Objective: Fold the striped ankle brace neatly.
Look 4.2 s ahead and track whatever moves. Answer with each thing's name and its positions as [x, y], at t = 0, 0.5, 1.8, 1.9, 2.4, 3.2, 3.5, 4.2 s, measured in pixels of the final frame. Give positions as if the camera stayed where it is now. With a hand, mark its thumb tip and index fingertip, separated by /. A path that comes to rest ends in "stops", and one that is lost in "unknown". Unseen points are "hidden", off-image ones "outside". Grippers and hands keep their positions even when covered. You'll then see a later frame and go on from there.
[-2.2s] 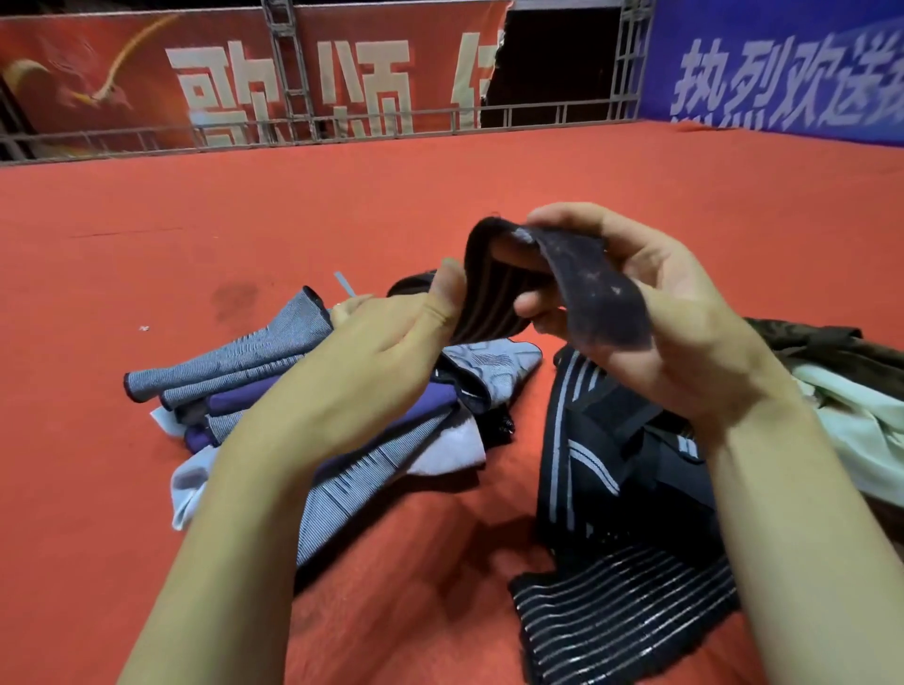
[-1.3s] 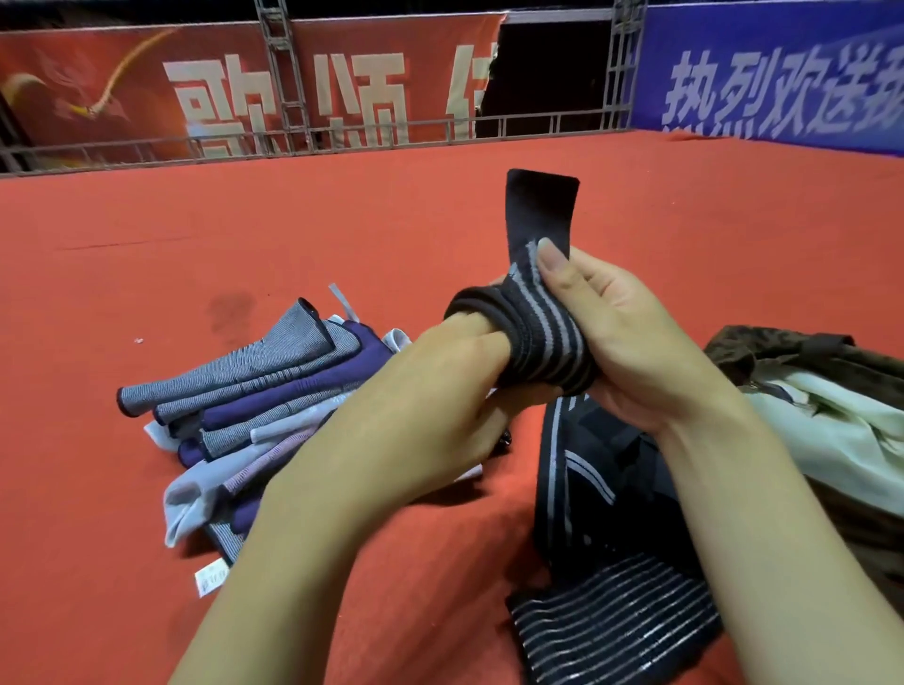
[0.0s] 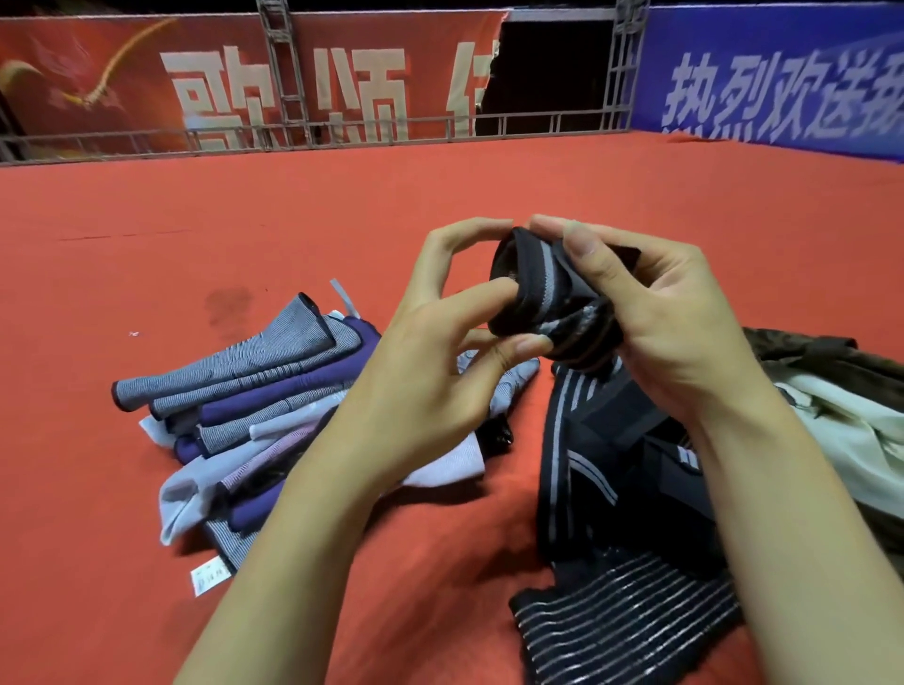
black wrap with gray stripes: [554, 297] [555, 328] [467, 394] stops
bulky black brace with gray bands: [675, 480] [675, 480] [779, 578] [789, 582] outside outside outside outside
black pinstriped elastic wrap: [621, 614] [621, 614] [621, 614] [621, 614] [621, 614] [621, 614] [621, 614] [646, 548]
black wrap with double stripe: [605, 445] [605, 445] [605, 445] [605, 445] [605, 445] [624, 424] [610, 428] [602, 441]
left hand: [529, 329]/[516, 344] [555, 347]/[543, 345] [678, 566]/[672, 552] [685, 568]/[684, 552] [686, 558]/[685, 527] [579, 434]/[558, 469] [566, 436]/[564, 453] [586, 571]/[553, 590]
right hand: [573, 238]/[544, 226] [544, 268]/[545, 282] [750, 481]/[711, 510] [759, 492]/[752, 537] outside outside [647, 653]/[620, 519] [703, 456]/[755, 497]

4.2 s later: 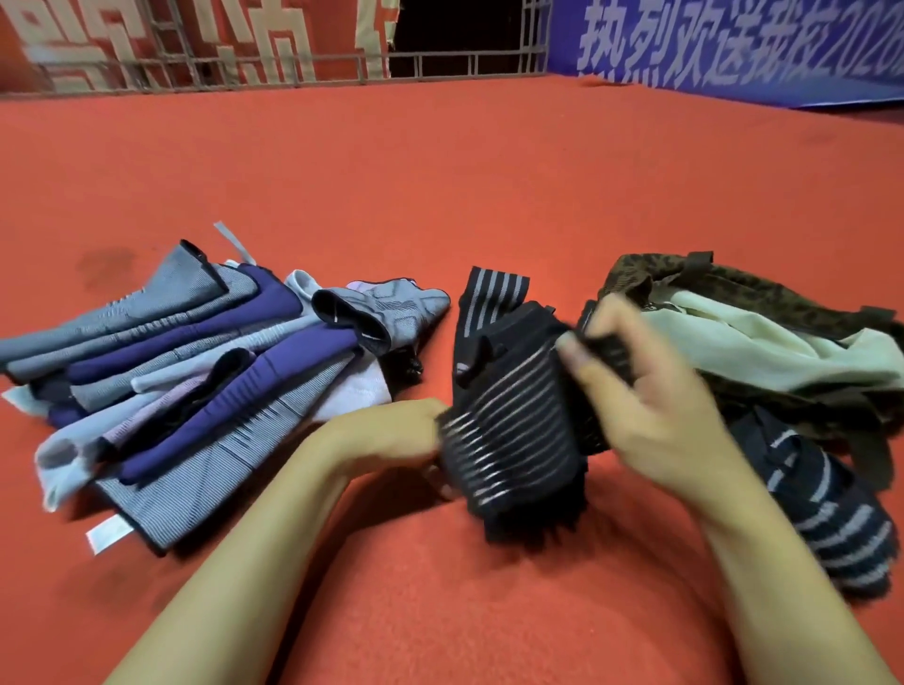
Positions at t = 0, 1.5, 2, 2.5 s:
black pinstriped elastic wrap: [520, 431] [328, 269] [269, 267] [240, 234]
left hand: [480, 464]/[452, 486] [180, 240]/[210, 266] unknown
right hand: [556, 341]/[595, 368] [458, 144]/[428, 144] [397, 231]/[386, 245] [430, 168]/[418, 218]

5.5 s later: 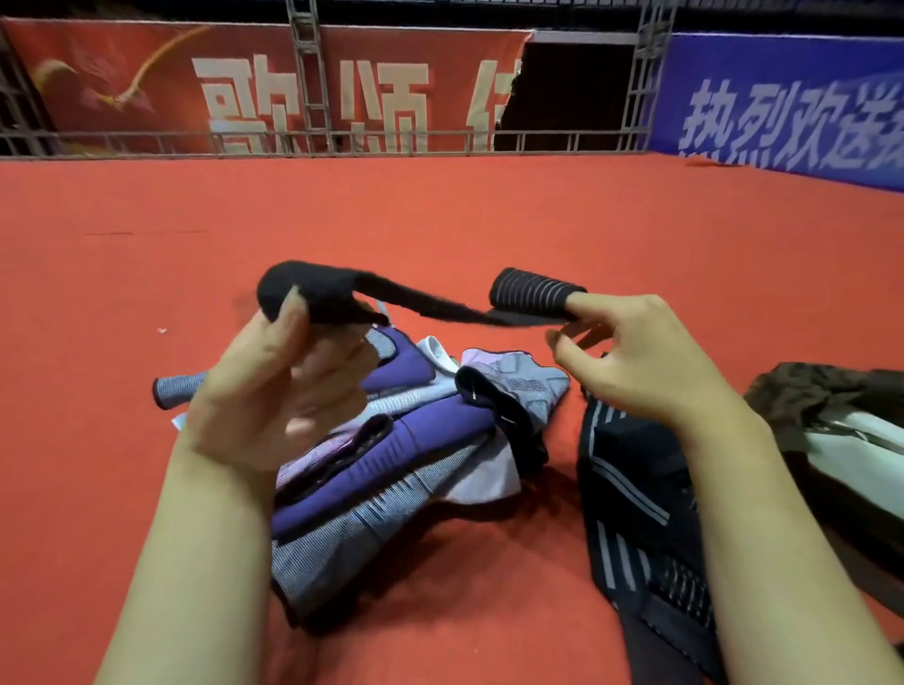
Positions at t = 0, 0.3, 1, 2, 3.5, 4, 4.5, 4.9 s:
black pinstriped elastic wrap: [431, 304] [451, 314] [514, 317] [507, 297] hidden [465, 339] [523, 370] [729, 478]
right hand: [564, 337]/[556, 331] [544, 337]/[552, 349] [579, 294]/[541, 303] [547, 266]/[534, 286] unknown

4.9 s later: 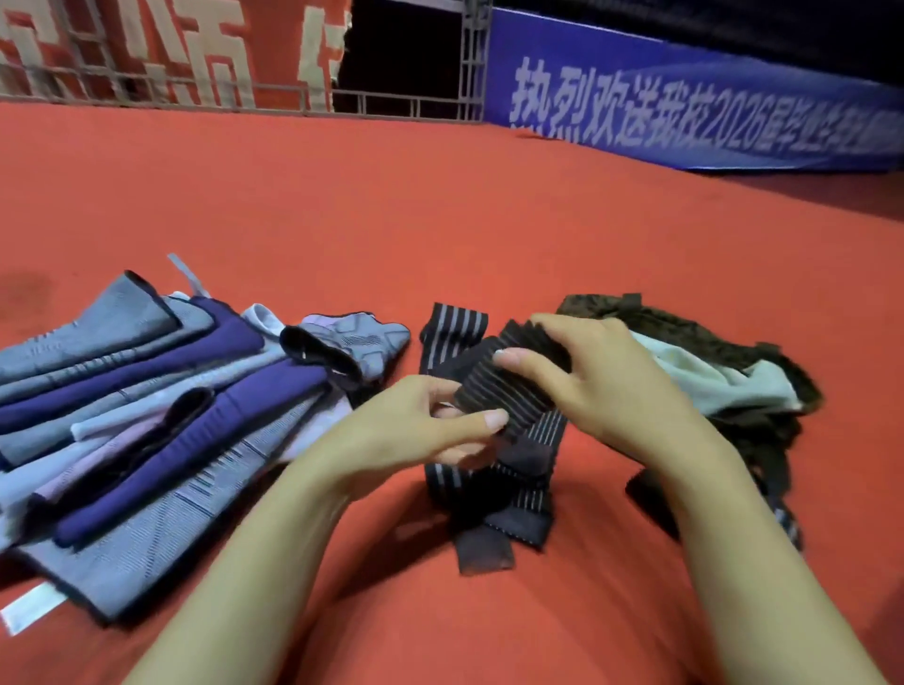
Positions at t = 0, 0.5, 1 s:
black pinstriped elastic wrap: [511, 381] [605, 472] hidden
black pinstriped elastic wrap: [531, 487] [531, 487] [502, 458]
left hand: [503, 420]/[497, 431] [523, 545]/[529, 466] [496, 495]/[502, 438]
right hand: [499, 346]/[542, 369] [596, 438]/[584, 410] [522, 460]/[503, 444]

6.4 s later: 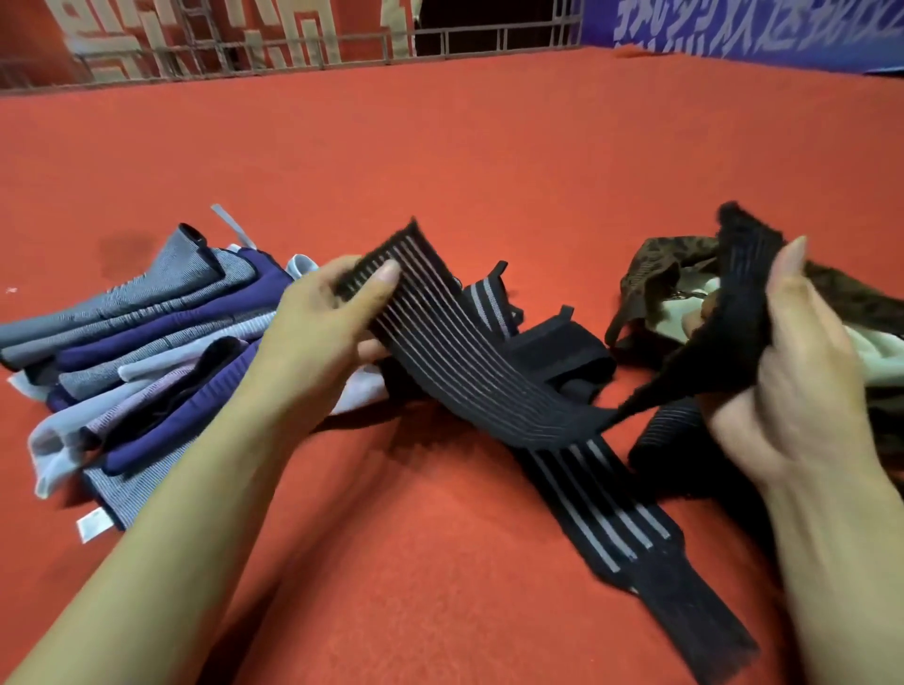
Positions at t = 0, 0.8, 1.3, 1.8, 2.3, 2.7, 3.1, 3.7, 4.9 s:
black pinstriped elastic wrap: [544, 412] [593, 488] [604, 456] [650, 415] [652, 388] [635, 397] [629, 381] [610, 367] [566, 394]
left hand: [401, 265]/[409, 278] [559, 474]/[525, 424] [530, 385]/[531, 383] [582, 442]/[596, 390] [597, 457]/[612, 419] [576, 468]/[602, 439] [551, 397]/[590, 408] [544, 423]/[561, 404] [554, 385]/[539, 334]
right hand: [796, 234]/[735, 262] [718, 329]/[663, 350] [759, 339]/[709, 381] [677, 309]/[647, 305] [720, 279]/[696, 303] [707, 292]/[679, 307] [687, 290]/[660, 303] [652, 301]/[640, 310] [576, 368]/[567, 345]

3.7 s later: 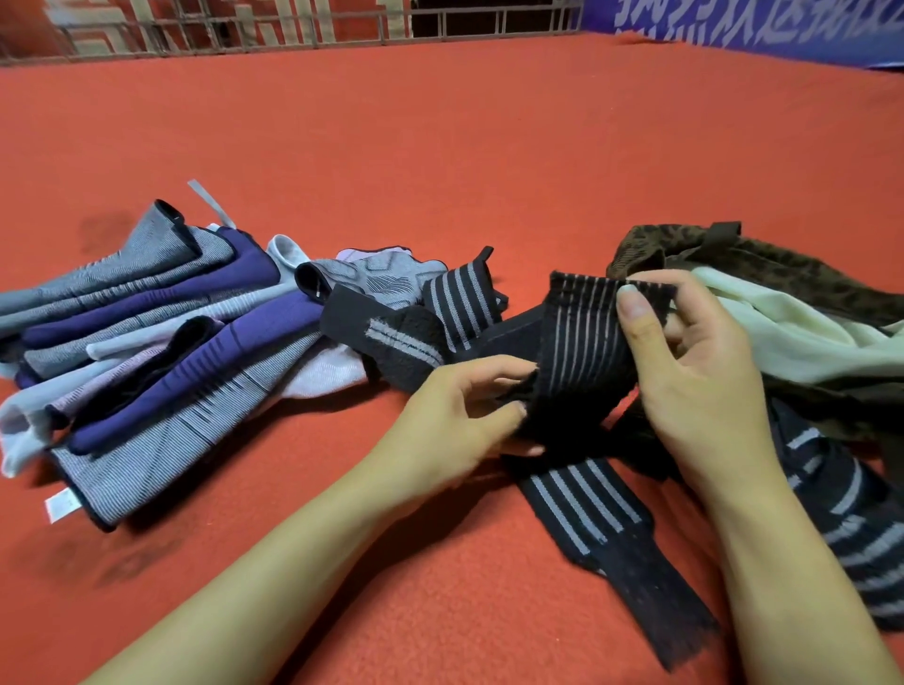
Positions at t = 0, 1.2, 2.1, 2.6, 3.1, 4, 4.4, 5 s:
black pinstriped elastic wrap: [586, 353] [542, 380] [651, 404] hidden hidden [651, 409] stops
gray-striped wrap with velcro tab: [582, 501] [582, 501] [582, 501] [550, 383] [655, 342] [614, 314] [600, 317] [593, 495]
left hand: [521, 408]/[538, 391] [529, 370]/[517, 320] [584, 571]/[604, 474] [520, 362]/[494, 406] [490, 398]/[508, 371] [469, 334]/[498, 326] [435, 347]/[460, 320] [443, 342]/[428, 366]
right hand: [626, 286]/[615, 296] [552, 354]/[544, 331] [675, 357]/[673, 369] [572, 384]/[551, 371] [708, 323]/[661, 288] [700, 277]/[689, 255] [700, 288]/[691, 264] [737, 349]/[687, 316]

